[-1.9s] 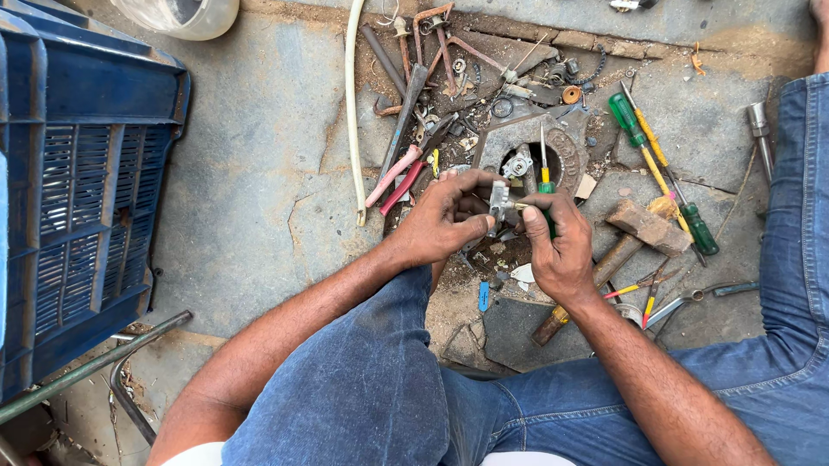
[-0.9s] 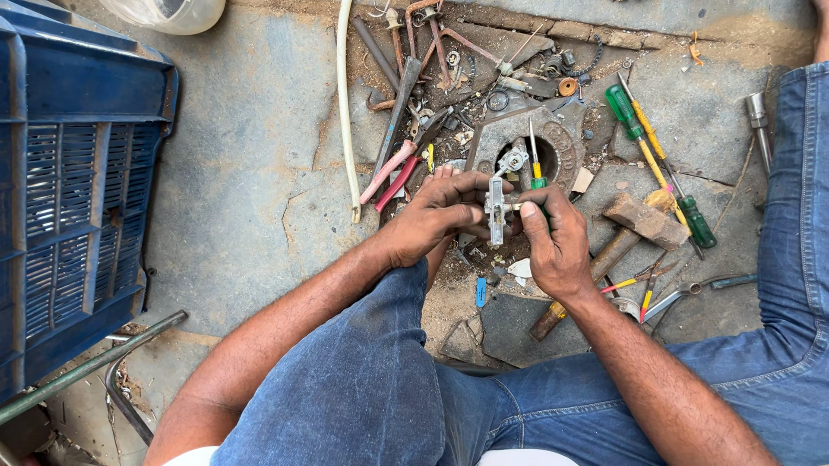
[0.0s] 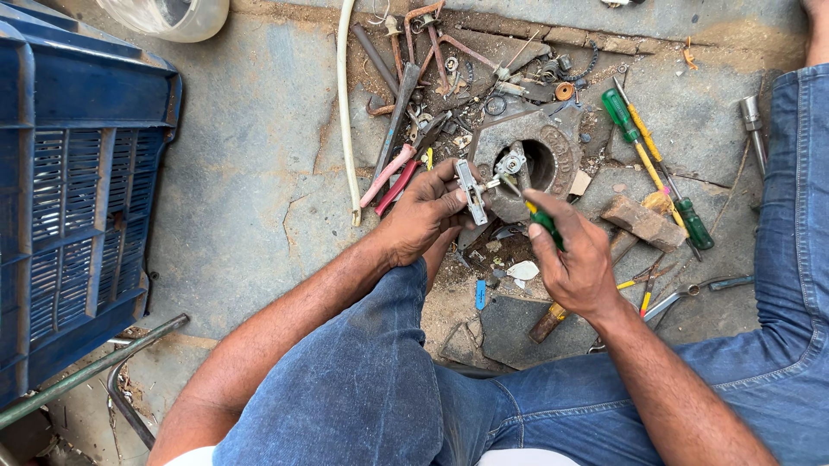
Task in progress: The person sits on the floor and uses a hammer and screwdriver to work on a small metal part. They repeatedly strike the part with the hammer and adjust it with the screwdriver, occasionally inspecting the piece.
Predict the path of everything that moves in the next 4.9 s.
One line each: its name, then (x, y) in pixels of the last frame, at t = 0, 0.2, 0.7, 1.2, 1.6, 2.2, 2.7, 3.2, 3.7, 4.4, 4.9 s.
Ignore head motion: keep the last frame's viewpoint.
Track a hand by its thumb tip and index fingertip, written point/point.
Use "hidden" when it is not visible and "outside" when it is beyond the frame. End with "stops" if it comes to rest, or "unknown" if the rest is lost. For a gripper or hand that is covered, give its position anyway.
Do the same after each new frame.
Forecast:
grey metal valve part with flat base and brass pin: (471, 192) (473, 194) (477, 200) (480, 207) (488, 216) (488, 215) (492, 216) (489, 218) (491, 226) (494, 226) (495, 218)
small green-handled screwdriver: (534, 211) (529, 220) (516, 209) (547, 202) (530, 207) (533, 207) (538, 207) (539, 205) (528, 216) stops
left hand: (470, 191)/(482, 175) (469, 192)/(478, 177) (476, 200)/(485, 182) (479, 205)/(489, 191) (482, 212)/(494, 198) (482, 215)/(492, 199) (485, 217)/(501, 195) (469, 226)/(500, 198) (484, 222)/(490, 211) (483, 219)/(488, 204) (487, 225)/(485, 212)
right hand: (532, 226)/(529, 194) (528, 234)/(527, 203) (529, 233)/(523, 206) (524, 215)/(522, 203) (506, 214)/(500, 207) (509, 215)/(503, 205) (508, 217)/(507, 205) (509, 213)/(507, 204) (496, 223)/(501, 210) stops

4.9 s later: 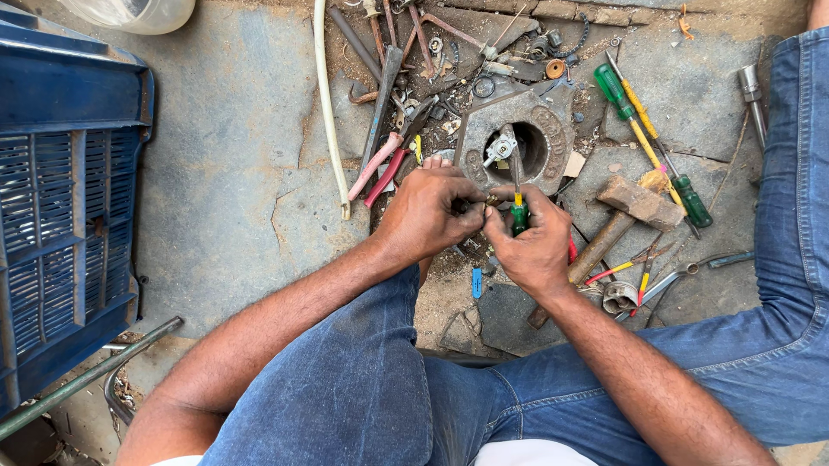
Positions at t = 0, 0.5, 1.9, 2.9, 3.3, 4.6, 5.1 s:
grey metal valve part with flat base and brass pin: (486, 207) (486, 207) (480, 210) (477, 216) (467, 189) stops
small green-handled screwdriver: (518, 201) (515, 199) (509, 202) (509, 196) (501, 213) (485, 215) (483, 214)
left hand: (477, 215)/(475, 201) (478, 215)/(478, 198) (473, 205)/(474, 189) (473, 202)/(480, 190) (458, 179)/(460, 168) (454, 180)/(457, 172) (449, 183)/(455, 168)
right hand: (489, 210)/(495, 196) (487, 209)/(493, 194) (488, 208)/(492, 187) (487, 203)/(496, 191) (494, 223)/(496, 200) (477, 221)/(474, 202) (475, 220)/(474, 212)

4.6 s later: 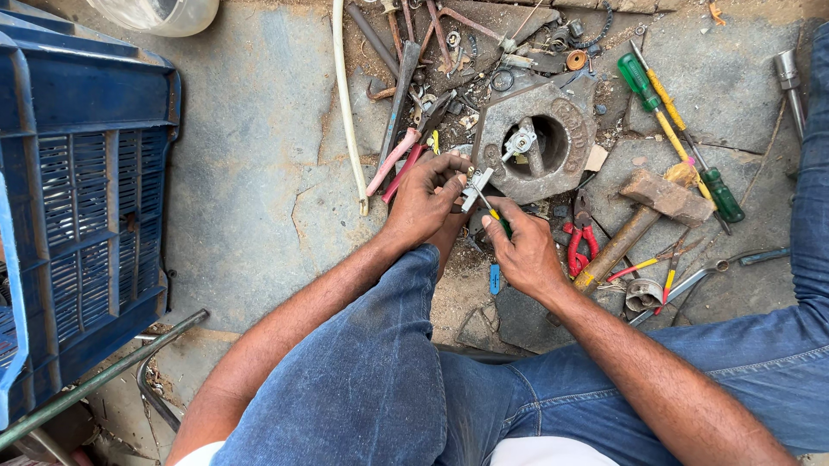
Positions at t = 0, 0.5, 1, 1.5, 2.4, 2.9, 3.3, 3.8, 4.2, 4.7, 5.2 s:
grey metal valve part with flat base and brass pin: (475, 188) (476, 188) (474, 187) (478, 206) (476, 185) (481, 180) (484, 181) (480, 184) (490, 190) (487, 189) (483, 190)
small green-handled screwdriver: (495, 215) (493, 214) (484, 204) (528, 205) (554, 185) (561, 188) (560, 187) (554, 179) stops
left hand: (463, 180)/(467, 172) (458, 183)/(465, 168) (460, 183)/(464, 172) (466, 192)/(472, 166) (477, 188)/(483, 163) (490, 194)/(490, 158) (497, 190)/(494, 157) (505, 221)/(504, 170) (506, 229)/(516, 154) (501, 225)/(500, 163) (495, 225)/(498, 164)
right hand: (486, 221)/(484, 202) (485, 220)/(484, 212) (482, 213)/(474, 223) (506, 213)/(505, 205) (541, 202)/(565, 180) (543, 197)/(576, 180) (543, 198)/(575, 178) (540, 197)/(564, 179) (537, 198)/(567, 184) stops

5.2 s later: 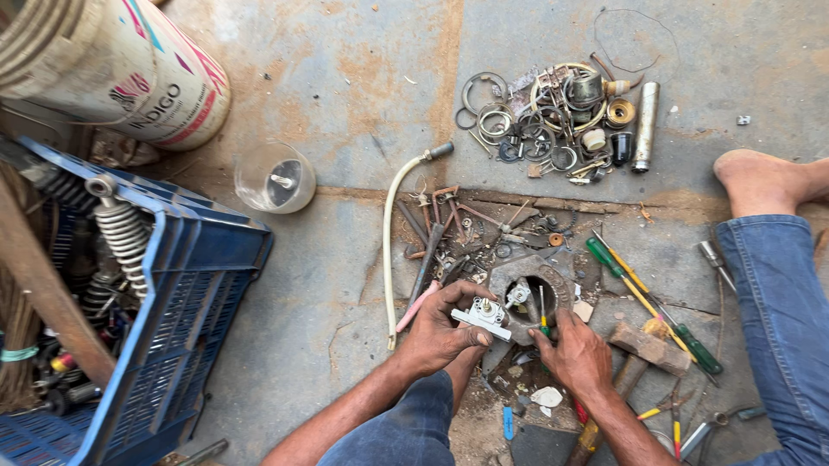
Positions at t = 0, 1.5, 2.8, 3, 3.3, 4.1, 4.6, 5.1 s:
grey metal valve part with flat base and brass pin: (483, 317) (479, 288) (477, 306) (479, 309) (484, 309) (483, 294) (481, 285) (482, 277)
small green-handled screwdriver: (544, 321) (553, 319) (527, 297) (560, 293) (652, 269) (606, 291) (591, 306) (626, 312)
small silver metal casting: (518, 294) (518, 294) (512, 293) (535, 288) (625, 265) (667, 206) stops
left hand: (492, 342)/(494, 300) (457, 285)/(486, 303) (477, 296)/(470, 296) (481, 297)/(469, 285) (487, 301)/(483, 296) (486, 286)/(482, 275) (487, 274)/(485, 260) (487, 267)/(483, 251)
right hand: (532, 334)/(557, 322) (546, 330)/(563, 311) (511, 302)/(514, 280) (533, 295)/(539, 274) (622, 269)/(638, 262) (595, 299)/(607, 281) (584, 319)/(593, 298) (617, 323)/(633, 304)

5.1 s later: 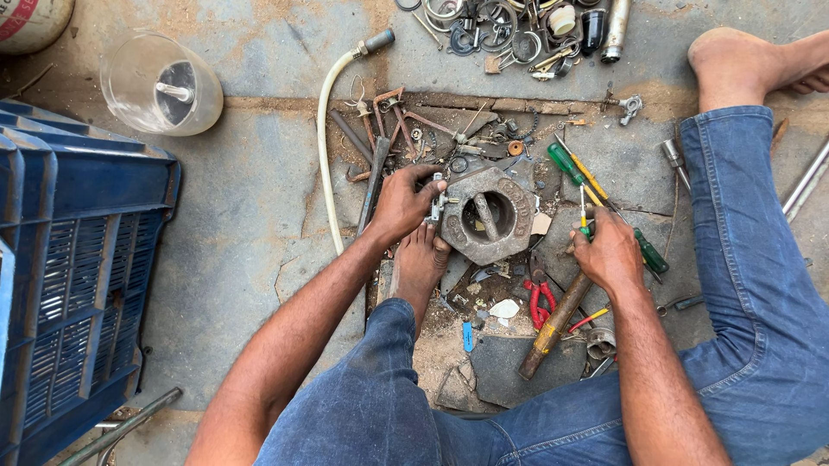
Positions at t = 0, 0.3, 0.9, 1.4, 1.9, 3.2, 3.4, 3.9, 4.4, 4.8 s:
grey metal valve part with flat base and brass pin: (438, 198) (439, 199) (440, 197) (440, 181) (436, 175) (432, 188) (433, 187) (433, 187) (434, 194) hidden
small green-handled screwdriver: (584, 223) (581, 221) (596, 193) stops
steel chisel: (372, 185) (372, 185) (372, 185) (372, 185) (362, 171) (483, 198) (484, 199) (471, 202) (461, 209) (464, 211)
left hand: (442, 187)/(437, 169) (442, 191)/(437, 170) (441, 193)/(440, 173) (436, 188)/(433, 185) (430, 202)/(426, 195) (429, 204)/(427, 177) (428, 203)/(426, 177) (431, 201)/(428, 179) (422, 194)/(416, 164) (494, 218)/(503, 159)
right hand: (576, 235)/(591, 214) (577, 237)/(591, 218) (582, 205)/(605, 191) (464, 163)/(473, 144) (360, 185)/(365, 186) (464, 207)/(466, 189) (460, 205)/(467, 186) (453, 207)/(450, 191) (455, 212)/(443, 194) (457, 222)/(454, 194)

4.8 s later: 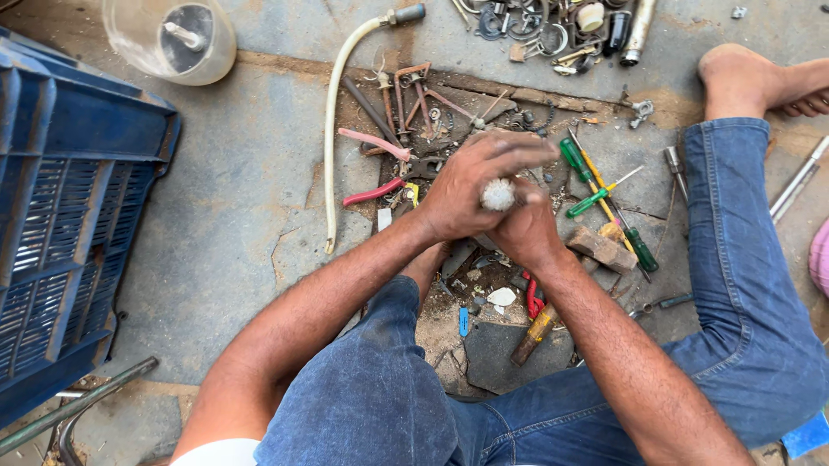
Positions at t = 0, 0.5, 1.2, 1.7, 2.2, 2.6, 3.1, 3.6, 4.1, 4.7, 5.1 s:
steel chisel: (496, 195) (489, 194) (491, 190) (504, 195) (496, 186) (494, 179) (490, 174) (485, 159) (483, 161) (483, 168) (466, 161)
wooden-handled hammer: (570, 287) (570, 288) (593, 268) (718, 245) (589, 228) (710, 249) (710, 222) (610, 233) (593, 257) outside (640, 221)
left hand: (532, 204)/(553, 145) (528, 198)/(530, 187) (534, 193)/(510, 189) (541, 204)/(521, 200) (527, 195)/(528, 191) (523, 186)/(511, 181) (517, 187)/(501, 184) (516, 180)/(511, 173) (510, 181)/(502, 161) (506, 184)/(500, 156) (498, 177)/(491, 159)
right hand: (482, 207)/(483, 179) (581, 227)/(595, 216) (581, 271)/(577, 273) (657, 317)/(761, 257) (586, 309)/(607, 240) (628, 329)/(701, 266) (660, 336)/(786, 264) (594, 305)/(633, 230) (571, 277)/(603, 247) (686, 298)/(726, 282) (623, 324)/(675, 225)

